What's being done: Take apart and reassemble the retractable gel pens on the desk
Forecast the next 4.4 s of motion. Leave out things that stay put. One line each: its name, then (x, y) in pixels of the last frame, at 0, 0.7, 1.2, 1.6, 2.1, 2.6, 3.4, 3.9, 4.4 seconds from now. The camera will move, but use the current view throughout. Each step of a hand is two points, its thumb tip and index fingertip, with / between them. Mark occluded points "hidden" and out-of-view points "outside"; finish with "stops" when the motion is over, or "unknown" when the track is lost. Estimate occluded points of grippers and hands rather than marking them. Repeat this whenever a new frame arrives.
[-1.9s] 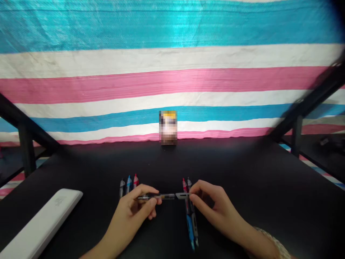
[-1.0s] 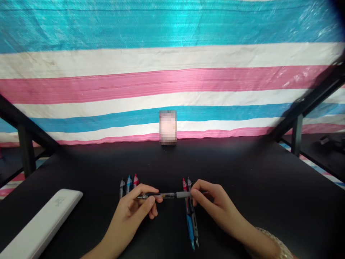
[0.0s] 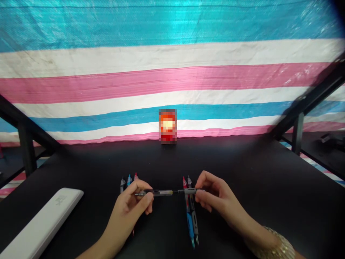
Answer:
black gel pen with grey grip: (168, 192) (164, 189) (168, 195) (170, 197) (167, 193) (166, 196) (162, 199) (142, 204) (142, 206)
left hand: (152, 190)/(151, 193) (148, 187)/(146, 190) (154, 194)/(152, 197) (157, 198)/(154, 201) (155, 192)/(152, 199) (154, 192)/(152, 196) (149, 196)/(148, 194) (142, 182)/(139, 170) (144, 183)/(139, 175)
right hand: (192, 192)/(200, 192) (206, 187)/(211, 186) (195, 195)/(198, 195) (190, 199)/(190, 198) (195, 193)/(191, 187) (193, 194)/(193, 202) (189, 199)/(191, 214) (192, 197)/(186, 194) (193, 196)/(187, 193)

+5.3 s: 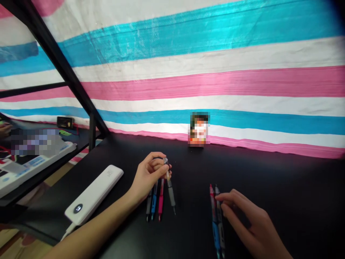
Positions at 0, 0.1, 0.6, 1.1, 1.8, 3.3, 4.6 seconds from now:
black gel pen with grey grip: (169, 184) (168, 187) (165, 196) (177, 185) stops
red gel pen with blue grip: (214, 219) (214, 219) (214, 219) (214, 219) (199, 214) (188, 196) (196, 192)
left hand: (170, 166)/(166, 159) (171, 167)/(168, 159) (170, 177)/(173, 168) (203, 230)/(218, 221) (207, 228)/(210, 230) (187, 199)/(195, 192) (185, 196)/(191, 188)
right hand: (224, 206)/(217, 203) (224, 206)/(217, 202) (224, 203)/(219, 200) (239, 195)/(230, 194) (236, 192)/(229, 192) (210, 156)/(202, 145) (215, 197)/(214, 204)

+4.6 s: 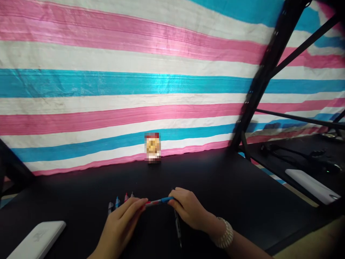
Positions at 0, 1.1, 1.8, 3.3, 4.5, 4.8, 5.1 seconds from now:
red gel pen with blue grip: (155, 202) (156, 202) (155, 200) (160, 193) (156, 204) stops
left hand: (143, 209)/(148, 200) (143, 209)/(146, 204) (142, 208)/(146, 202) (138, 202)/(141, 201) (142, 208)/(145, 208) (144, 211)/(147, 211) (143, 211)/(146, 206)
right hand: (170, 199)/(171, 206) (170, 193)/(173, 204) (170, 191)/(173, 200) (185, 185)/(189, 184) (174, 199)/(175, 197) (172, 195)/(173, 202) (172, 195)/(177, 209)

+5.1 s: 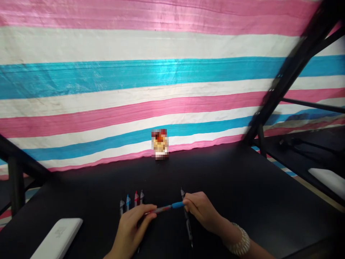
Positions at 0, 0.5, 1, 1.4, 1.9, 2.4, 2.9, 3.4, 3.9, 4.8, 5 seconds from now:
red gel pen with blue grip: (166, 208) (165, 206) (164, 207) (166, 210) (163, 209) (154, 212) (150, 215) (158, 200) (155, 208) (150, 205) (150, 204)
left hand: (154, 213)/(156, 209) (153, 211)/(155, 209) (154, 208)/(157, 210) (154, 216)/(158, 210) (154, 212)/(151, 207) (146, 200)/(148, 196) (145, 200)/(145, 185) (154, 188)/(150, 178) (151, 190)/(147, 181) (149, 187)/(145, 178) (148, 188)/(145, 179)
right hand: (183, 199)/(187, 212) (182, 201)/(182, 200) (183, 201)/(184, 207) (183, 200)/(195, 213) (181, 198)/(187, 218) (183, 187)/(172, 182) (177, 159)/(166, 148) (172, 193)/(167, 197) (175, 195)/(172, 203) (178, 185)/(176, 192) (179, 185)/(175, 191)

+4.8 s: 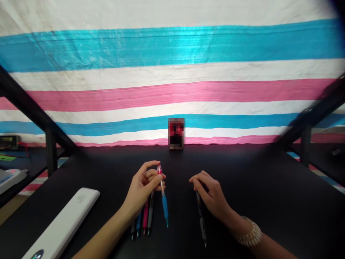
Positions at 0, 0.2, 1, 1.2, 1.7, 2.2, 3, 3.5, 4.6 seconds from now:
red gel pen with blue grip: (163, 193) (163, 192) (157, 202) (163, 181) stops
black gel pen with grey grip: (201, 214) (201, 214) (201, 214) (201, 214) (201, 214) (188, 222) (181, 199) (182, 198) (173, 195)
left hand: (163, 175)/(160, 165) (163, 175)/(159, 166) (162, 184)/(163, 175) (168, 191)/(173, 179) (192, 223)/(200, 224) (192, 225)/(195, 227) (176, 201)/(184, 192) (177, 201)/(179, 194) (176, 198)/(178, 192)
right hand: (195, 178)/(191, 185) (195, 178)/(191, 185) (196, 177)/(192, 183) (198, 175)/(193, 180) (197, 176)/(191, 180) (193, 155)/(180, 144) (188, 196)/(192, 207) (187, 194)/(187, 201) (191, 172)/(185, 173)

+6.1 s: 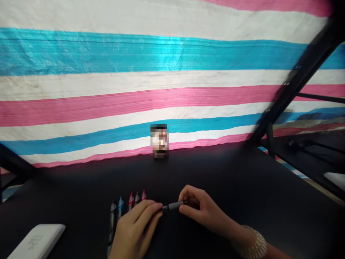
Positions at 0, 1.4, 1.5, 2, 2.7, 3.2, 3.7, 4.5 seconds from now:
black gel pen with grey grip: (163, 209) (163, 201) (162, 199) (162, 202) (162, 195) (160, 192) (161, 193) (163, 204)
left hand: (157, 213)/(162, 206) (155, 207)/(159, 201) (156, 205)/(156, 201) (158, 204)/(154, 202) (150, 197)/(147, 194) (147, 194)/(142, 191) (147, 194)/(143, 192) (157, 204)/(151, 203)
right hand: (177, 207)/(180, 206) (178, 195)/(180, 198) (179, 193)/(179, 195) (180, 191)/(184, 203) (186, 189)/(188, 191) (195, 184)/(199, 188) (194, 184)/(198, 188) (187, 198)/(187, 200)

